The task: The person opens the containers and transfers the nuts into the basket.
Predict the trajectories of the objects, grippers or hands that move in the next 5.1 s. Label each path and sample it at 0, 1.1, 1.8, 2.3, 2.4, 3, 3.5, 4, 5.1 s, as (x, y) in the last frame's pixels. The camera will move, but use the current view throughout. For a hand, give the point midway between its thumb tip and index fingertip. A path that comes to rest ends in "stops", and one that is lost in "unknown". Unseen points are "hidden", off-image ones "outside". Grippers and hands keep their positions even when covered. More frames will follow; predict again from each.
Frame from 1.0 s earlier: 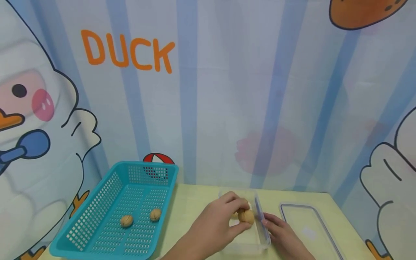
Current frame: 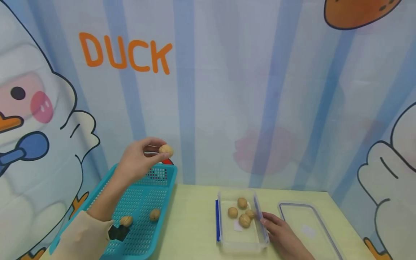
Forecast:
tan walnut: (166, 150) (156, 177) (167, 187) (167, 192) (146, 192) stops
left hand: (171, 149) (160, 172) (167, 184) (167, 182) (167, 179) (198, 167) (232, 187) (245, 209) (244, 217)

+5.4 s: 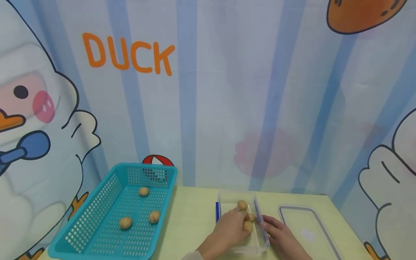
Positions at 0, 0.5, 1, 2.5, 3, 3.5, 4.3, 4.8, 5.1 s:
tan walnut: (248, 227) (218, 210) (168, 195) (134, 230) stops
left hand: (244, 217) (221, 205) (174, 190) (162, 190) (201, 194) (227, 202) (238, 208) (234, 210) (235, 212)

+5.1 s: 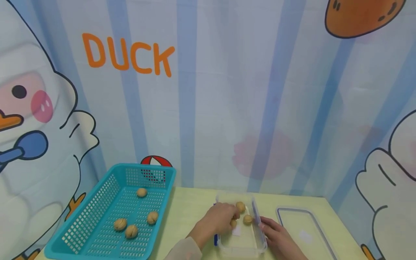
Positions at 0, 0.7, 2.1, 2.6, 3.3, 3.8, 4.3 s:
tan walnut: (233, 223) (238, 221) (197, 216) (154, 208) (142, 206) (142, 228) (142, 228)
left hand: (232, 214) (239, 214) (203, 212) (162, 202) (150, 198) (152, 198) (188, 197)

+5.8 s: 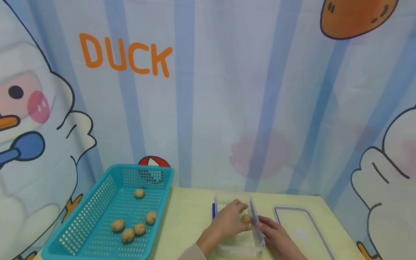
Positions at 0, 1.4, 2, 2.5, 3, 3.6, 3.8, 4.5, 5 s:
tan walnut: (246, 219) (247, 224) (232, 215) (194, 206) (156, 197) (145, 200) (144, 201) (109, 221) (109, 221)
left hand: (246, 210) (244, 218) (234, 211) (199, 200) (163, 192) (151, 194) (151, 194) (178, 188) (211, 189)

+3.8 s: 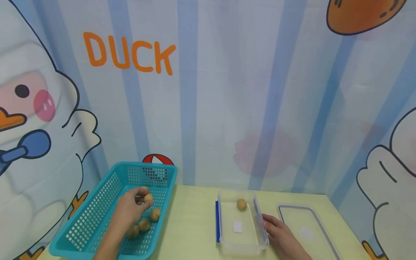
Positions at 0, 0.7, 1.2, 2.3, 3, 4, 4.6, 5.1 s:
tan walnut: (148, 199) (114, 218) stops
tan walnut: (242, 204) (242, 204) (242, 204) (242, 204) (245, 211) (246, 215) (245, 213) (246, 210)
left hand: (154, 192) (182, 186) (215, 187) (244, 196) (245, 207) (245, 209) (244, 207) (245, 204)

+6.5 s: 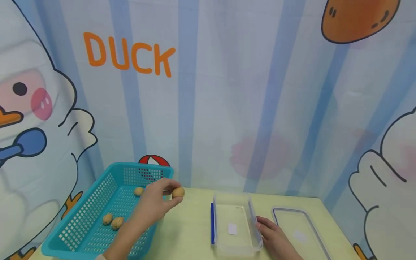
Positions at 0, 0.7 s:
tan walnut: (178, 193) (138, 202)
left hand: (184, 188) (147, 194)

